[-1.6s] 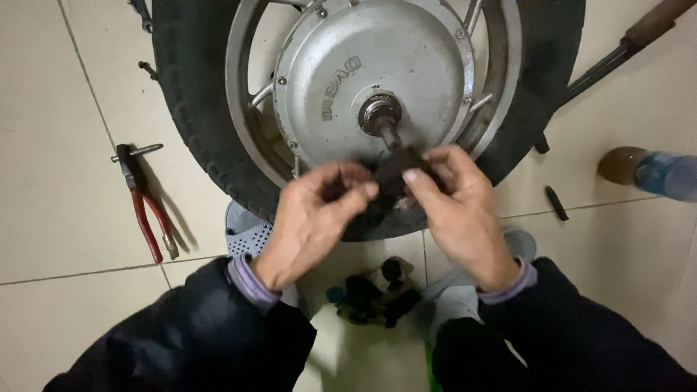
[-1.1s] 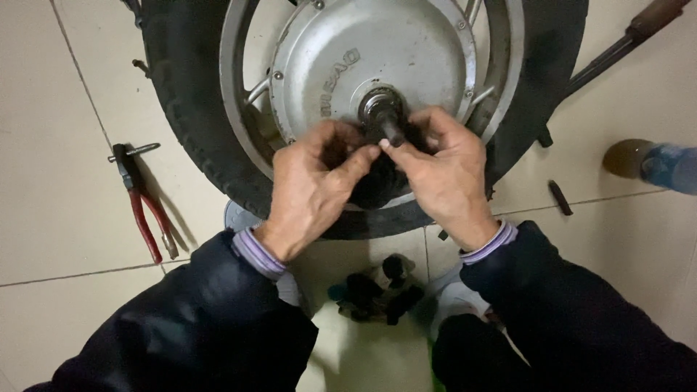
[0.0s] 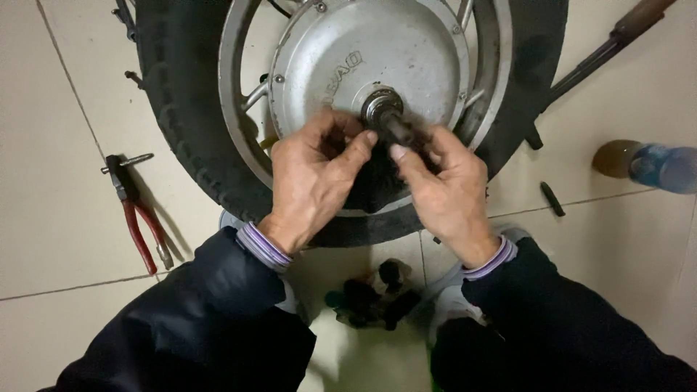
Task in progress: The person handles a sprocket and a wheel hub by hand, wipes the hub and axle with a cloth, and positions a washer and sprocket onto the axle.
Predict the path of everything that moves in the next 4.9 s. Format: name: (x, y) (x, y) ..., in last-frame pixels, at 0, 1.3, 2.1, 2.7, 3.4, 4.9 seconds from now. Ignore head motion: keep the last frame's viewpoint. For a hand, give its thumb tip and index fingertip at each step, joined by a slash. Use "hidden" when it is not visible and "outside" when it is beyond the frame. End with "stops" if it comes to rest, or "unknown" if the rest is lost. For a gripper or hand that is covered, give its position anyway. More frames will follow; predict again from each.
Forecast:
dark cloth rag: (377, 174) (388, 167) (395, 183) (400, 176) (385, 162) (379, 156)
left hand: (370, 134)/(362, 133) (364, 146)/(361, 138) (387, 133)/(368, 129) (385, 146)/(370, 139) (348, 137)/(333, 128) (354, 148)/(355, 119)
right hand: (399, 146)/(402, 141) (417, 137)/(422, 124) (406, 171)/(409, 161) (420, 162)/(418, 155) (432, 137)/(434, 118) (382, 180)/(394, 152)

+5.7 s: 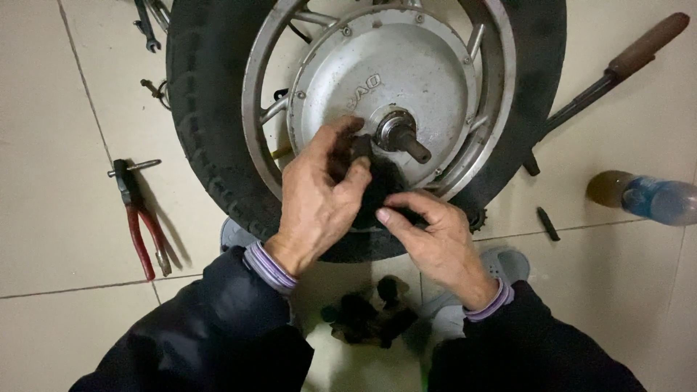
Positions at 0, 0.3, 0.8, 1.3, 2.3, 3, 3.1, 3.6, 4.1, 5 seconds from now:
dark cloth rag: (376, 183) (382, 181) (382, 179) (386, 186) (391, 185) (390, 202) (393, 213) (407, 206) (435, 146) (450, 115)
left hand: (366, 159)/(359, 124) (386, 144)/(385, 125) (381, 140)/(376, 121) (391, 138)/(379, 131) (401, 126)/(396, 117) (376, 211)/(381, 211) (384, 235)/(384, 230) (390, 247)/(377, 207) (396, 254)/(386, 225) (394, 265)/(388, 242)
right hand: (383, 210)/(385, 202) (384, 210)/(388, 202) (386, 208)/(390, 203) (388, 210)/(395, 204) (396, 207)/(400, 202) (399, 218)/(399, 205) (407, 217)/(407, 208) (418, 213)/(426, 198) (418, 176)/(419, 158) (456, 149)/(439, 128)

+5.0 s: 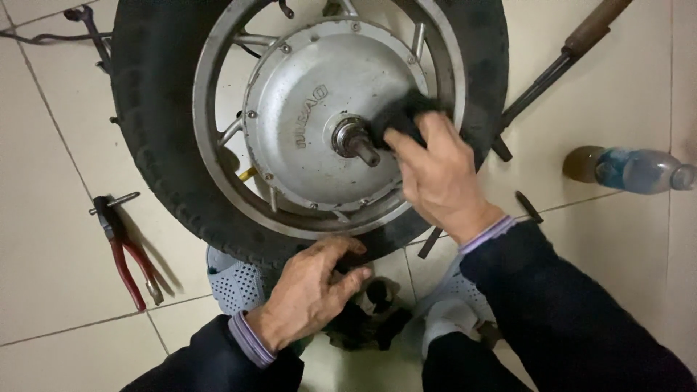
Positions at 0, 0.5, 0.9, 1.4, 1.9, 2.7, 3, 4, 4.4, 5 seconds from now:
dark cloth rag: (401, 118) (340, 21) (261, 100) (379, 76) (346, 204) (355, 252) (354, 256) (396, 181) (397, 189) (401, 178)
left hand: (367, 271)/(362, 248) (363, 275)/(361, 254) (365, 276)/(360, 259) (354, 272)/(353, 251) (350, 237)/(357, 227) (341, 257)/(345, 258) (340, 244)/(323, 273) (364, 268)/(358, 236) (363, 269)/(365, 245) (362, 271)/(363, 249)
right hand: (412, 149)/(391, 131) (352, 61)/(329, 34) (287, 147)/(274, 159) (385, 128)/(386, 109) (358, 237)/(352, 224) (362, 259)/(359, 248) (367, 251)/(359, 250) (404, 188)/(409, 177) (402, 197)/(402, 185) (404, 188)/(414, 173)

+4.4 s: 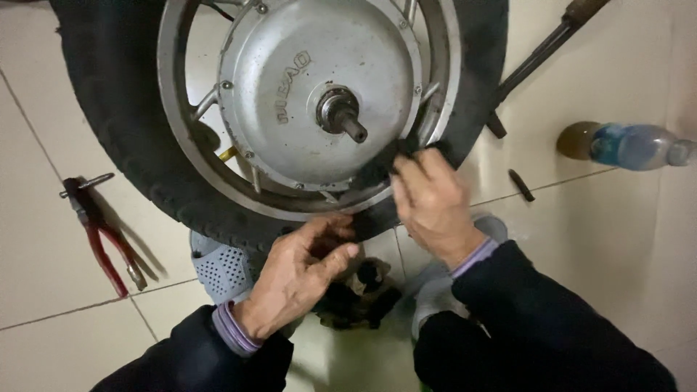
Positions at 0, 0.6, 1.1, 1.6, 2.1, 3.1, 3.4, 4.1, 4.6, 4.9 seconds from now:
dark cloth rag: (389, 163) (398, 152) (406, 138) (394, 126) (380, 127) (387, 134) (410, 123) (451, 163) (398, 230) (379, 260)
left hand: (354, 247)/(356, 223) (352, 249)/(353, 227) (353, 250)/(354, 227) (348, 248)/(351, 228) (347, 249)/(349, 229) (345, 251)/(347, 226) (340, 251)/(343, 229) (330, 246)/(335, 225) (351, 242)/(362, 229) (354, 264)/(359, 262)
right hand: (394, 172)/(395, 159) (397, 163)/(407, 146) (410, 141)/(424, 126) (390, 134)/(397, 111) (370, 138)/(374, 113) (323, 134)/(342, 88) (323, 134)/(334, 95) (384, 195)/(397, 162) (374, 247)/(375, 237) (400, 248)/(416, 231)

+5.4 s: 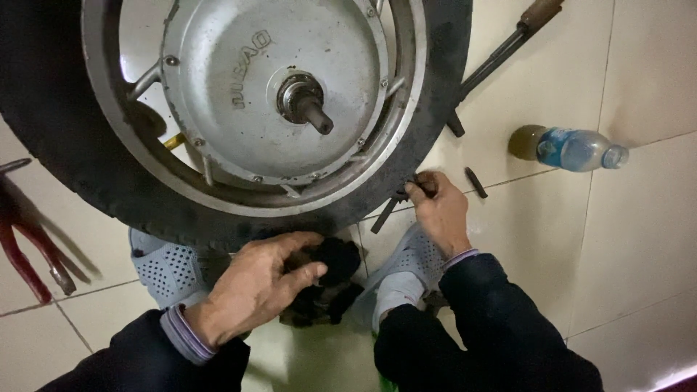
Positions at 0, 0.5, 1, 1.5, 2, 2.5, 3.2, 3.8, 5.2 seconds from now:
toothed metal freewheel sprocket: (415, 188) (445, 192) outside hidden hidden hidden hidden hidden hidden
left hand: (322, 266)/(324, 240) (338, 268)/(338, 241) outside unknown
right hand: (408, 186)/(415, 178) (456, 192)/(464, 185) outside/(436, 356) unknown

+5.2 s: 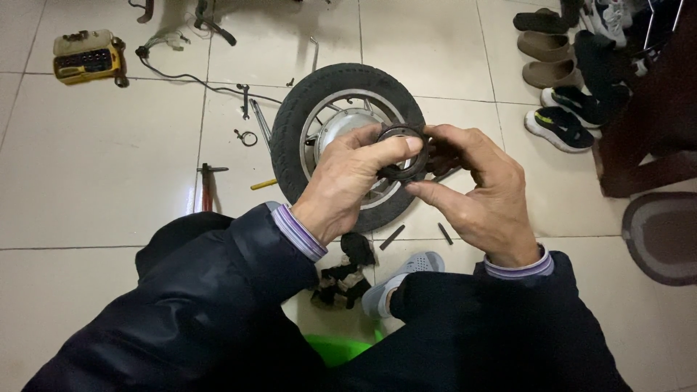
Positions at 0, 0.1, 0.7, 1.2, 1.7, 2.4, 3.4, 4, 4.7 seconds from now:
toothed metal freewheel sprocket: (402, 152) (402, 153) (401, 150) (398, 148) (400, 149) (398, 148) (421, 152) (430, 159) (425, 162)
left hand: (414, 143)/(413, 139) (414, 142)/(412, 140) (414, 142)/(410, 140) (410, 138)/(412, 136) (411, 139)/(412, 135) (411, 139)/(411, 134) (434, 175)/(411, 136) (416, 154)/(426, 156) (402, 147)/(420, 154)
right hand: (406, 187)/(427, 130) (404, 188)/(427, 131) (408, 182)/(424, 129) (402, 181)/(423, 128) (401, 180)/(423, 130) (401, 183)/(425, 126) (419, 186)/(444, 123) (399, 195)/(443, 121) (398, 201)/(439, 126)

